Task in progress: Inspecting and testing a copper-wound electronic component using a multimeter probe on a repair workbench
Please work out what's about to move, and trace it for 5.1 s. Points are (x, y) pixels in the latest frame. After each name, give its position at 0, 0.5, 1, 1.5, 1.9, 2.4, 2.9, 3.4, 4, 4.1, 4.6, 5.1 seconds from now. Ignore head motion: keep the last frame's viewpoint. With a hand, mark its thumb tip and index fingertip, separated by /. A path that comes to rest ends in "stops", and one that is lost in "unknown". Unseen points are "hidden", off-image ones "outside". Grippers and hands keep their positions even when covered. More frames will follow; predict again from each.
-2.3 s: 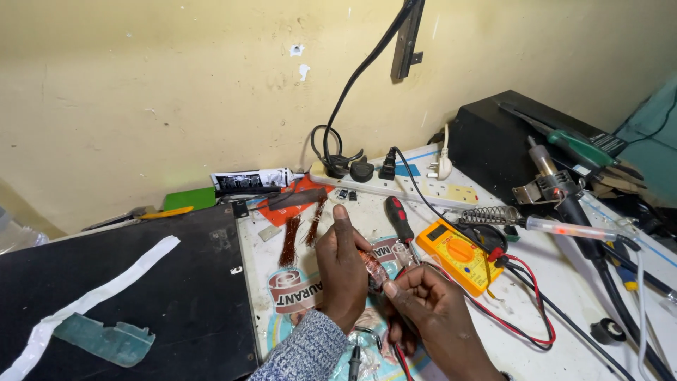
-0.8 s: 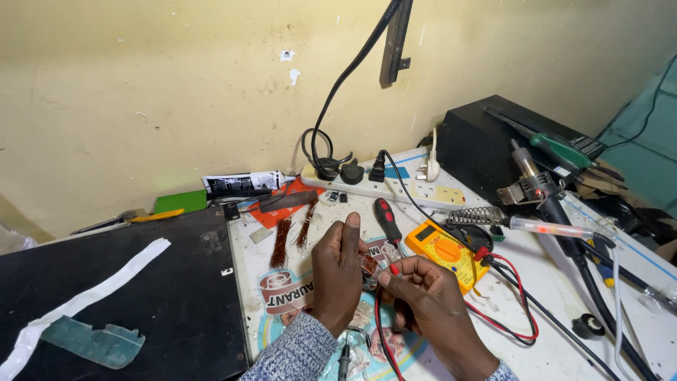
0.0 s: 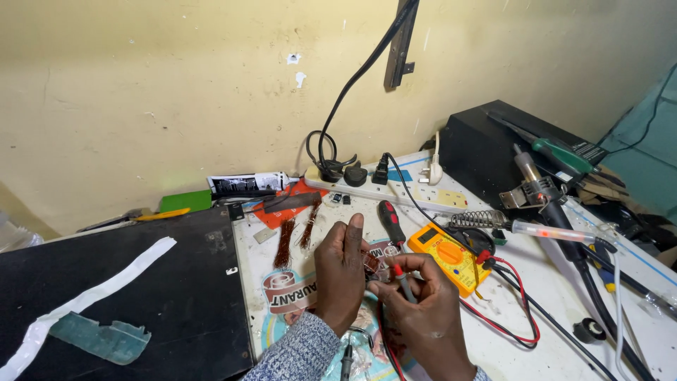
copper-wound toroidal coil: (371, 267) (376, 263) (352, 251) (350, 265) (351, 267) (353, 269) (362, 271) (370, 269) (357, 265) stops
red and grey multimeter probe: (405, 287) (409, 273) (425, 277) (385, 287) (382, 297) (387, 304) (388, 297) (402, 289) (410, 291) (409, 286) (390, 297) (390, 299)
left hand: (356, 220)/(361, 252) (376, 242)/(382, 241) (337, 222)/(349, 222) (330, 205)/(349, 244) (332, 207)/(349, 245) (336, 210)/(355, 250) (339, 214)/(358, 249) (361, 218)/(363, 252) (332, 205)/(350, 243) (330, 204)/(350, 245) stops
right hand: (372, 286)/(386, 263) (380, 274)/(386, 276) (391, 269)/(393, 258) (382, 286)/(372, 271) (371, 295)/(368, 279) (369, 300)/(365, 286) (374, 295)/(381, 297) (374, 282)/(383, 290) (374, 283)/(391, 297) (388, 277)/(377, 270) (375, 292)/(373, 276) (372, 294)/(371, 284)

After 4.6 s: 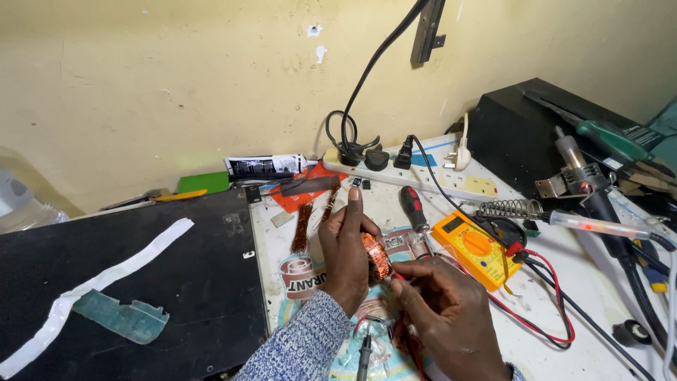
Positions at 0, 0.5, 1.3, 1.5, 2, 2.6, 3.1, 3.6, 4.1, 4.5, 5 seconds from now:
copper-wound toroidal coil: (376, 257) (377, 258) (381, 261) (386, 261) (395, 262) (378, 249) (377, 262) (397, 251) (412, 242) (408, 241) (403, 249)
red and grey multimeter probe: (413, 289) (412, 290) (420, 275) (425, 280) (439, 287) (400, 315) (425, 286) (435, 272) (457, 273) (460, 266) (451, 292)
left hand: (355, 190)/(373, 236) (355, 193)/(373, 237) (348, 196)/(375, 241) (354, 199)/(374, 241) (392, 209)/(372, 249) (356, 194)/(365, 232) (347, 191)/(376, 239) (392, 207)/(393, 225) (404, 223)/(409, 220) (400, 221)/(405, 213) (396, 219)/(403, 222)
right hand: (397, 283)/(394, 266) (393, 285)/(393, 274) (401, 276)/(410, 263) (405, 273)/(407, 276) (403, 266)/(415, 282) (374, 322)/(373, 315) (401, 277)/(397, 261) (407, 244)/(414, 248) (442, 228)/(423, 231) (433, 238)/(424, 219) (422, 241)/(412, 230)

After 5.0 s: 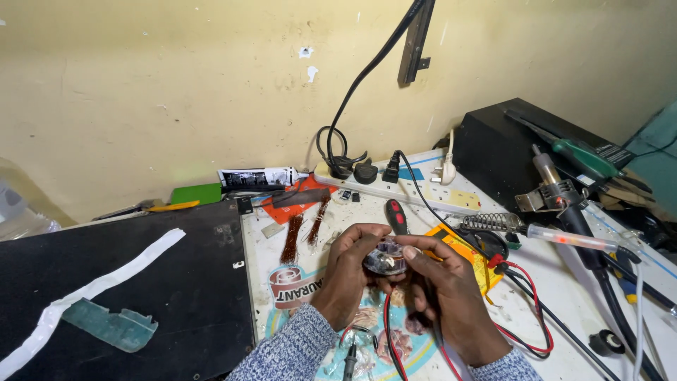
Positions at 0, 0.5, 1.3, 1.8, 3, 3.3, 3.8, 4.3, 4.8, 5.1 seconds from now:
copper-wound toroidal coil: (387, 259) (370, 265) (362, 273) (361, 275) (385, 251) (379, 248) (358, 252) (366, 256) stops
red and grey multimeter probe: (433, 302) (410, 311) (417, 288) (406, 302) (446, 283) (446, 288) (415, 271) (403, 295) (403, 296) (392, 292)
left hand: (380, 230)/(388, 234) (366, 220)/(366, 242) (358, 214)/(360, 242) (354, 214)/(358, 242) (395, 282)/(406, 236) (398, 272)/(383, 210) (337, 201)/(369, 236) (342, 205)/(370, 243) (344, 207)/(367, 241) (340, 211)/(356, 244)
right hand: (405, 252)/(396, 242) (391, 262)/(377, 255) (394, 274)/(392, 283) (357, 303)/(368, 272) (425, 243)/(410, 250) (443, 299)/(432, 236) (406, 277)/(408, 248) (386, 292)/(383, 271) (383, 292)/(381, 279) (377, 283)/(378, 286)

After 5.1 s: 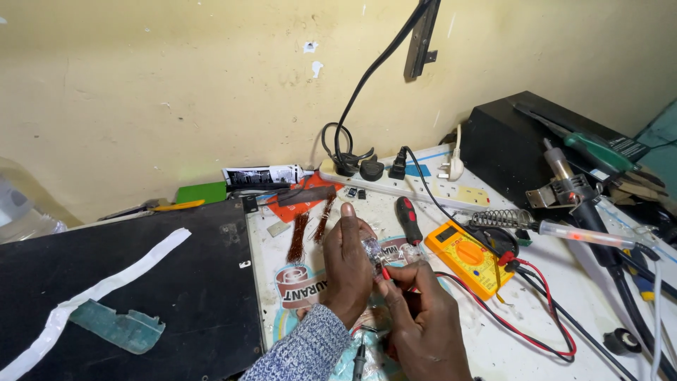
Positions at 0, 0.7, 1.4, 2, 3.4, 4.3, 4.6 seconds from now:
copper-wound toroidal coil: (372, 252) (375, 256) (375, 253) (386, 264) (370, 268) (363, 265) (372, 276)
red and grey multimeter probe: (399, 290) (400, 293) (392, 280) (421, 278) (414, 268) (408, 281) (426, 283)
left hand: (345, 207)/(361, 241) (348, 213)/(362, 249) (352, 209)/(367, 244) (368, 212)/(376, 256) (364, 212)/(373, 260) (360, 213)/(371, 247) (379, 217)/(378, 254)
right hand: (384, 280)/(384, 284) (398, 290)/(390, 275) (382, 276)/(387, 280) (406, 280)/(399, 272) (385, 263)/(391, 275) (375, 285)/(383, 281) (386, 296)/(393, 297)

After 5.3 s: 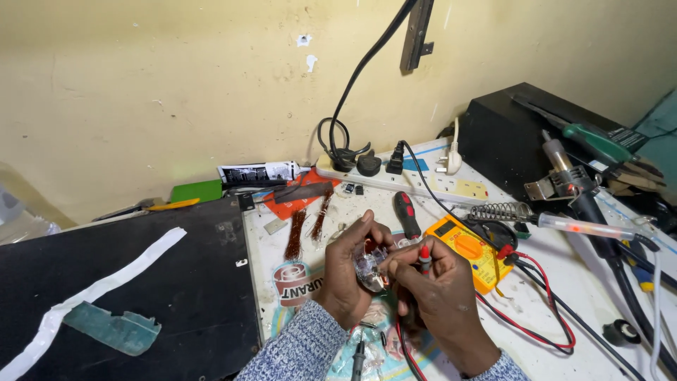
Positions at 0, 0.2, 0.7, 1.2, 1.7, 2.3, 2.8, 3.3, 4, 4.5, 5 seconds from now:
copper-wound toroidal coil: (371, 267) (373, 264) (374, 265) (375, 264) (371, 266) (371, 266) (368, 264) (370, 262) (364, 259) stops
red and grey multimeter probe: (425, 262) (422, 265) (419, 278) (399, 293) (432, 276) (417, 273) (403, 292) (394, 294) (389, 288) (390, 289) (399, 292)
left hand: (367, 215)/(375, 240) (376, 217)/(383, 236) (383, 216)/(384, 238) (375, 215)/(383, 244) (358, 208)/(374, 233) (356, 207)/(374, 234) (345, 205)/(368, 233) (339, 202)/(373, 231) (325, 210)/(364, 225) (322, 206)/(358, 222) (326, 206)/(370, 225)
right hand: (390, 261)/(398, 266) (386, 266)/(398, 263) (383, 283)/(387, 280) (390, 290)/(387, 290) (400, 274)/(392, 272) (419, 272)/(399, 243) (394, 295)/(382, 278) (386, 292)/(378, 287) (379, 288)/(380, 284) (382, 285)/(376, 282) (385, 286)/(379, 284)

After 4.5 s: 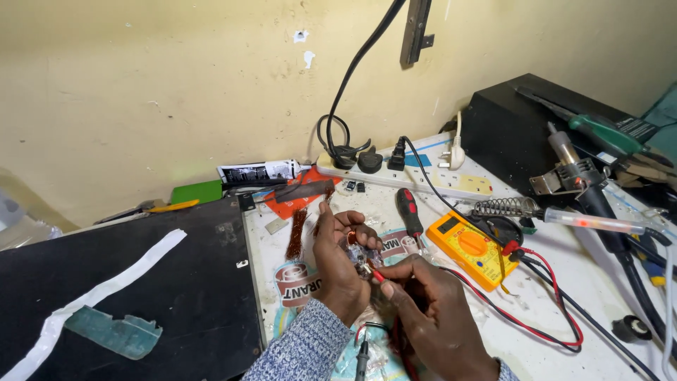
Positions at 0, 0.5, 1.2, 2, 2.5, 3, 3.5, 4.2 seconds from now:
copper-wound toroidal coil: (362, 255) (364, 258) (366, 259) (369, 262) (367, 260) (366, 266) (372, 268) (377, 273)
red and grey multimeter probe: (392, 288) (403, 290) (383, 280) (404, 283) (399, 272) (413, 257) (413, 268) (424, 258)
left hand: (322, 205)/(359, 220) (327, 205)/(372, 223) (329, 204)/(374, 222) (348, 204)/(387, 227) (348, 204)/(382, 230) (347, 205)/(372, 228) (353, 204)/(375, 232) (356, 207)/(364, 240)
right hand: (385, 284)/(379, 281) (388, 285)/(381, 283) (382, 277)/(379, 276) (380, 279)/(376, 265) (383, 271)/(380, 268) (384, 262)/(388, 264) (384, 265)/(383, 266) (402, 261)/(398, 251)

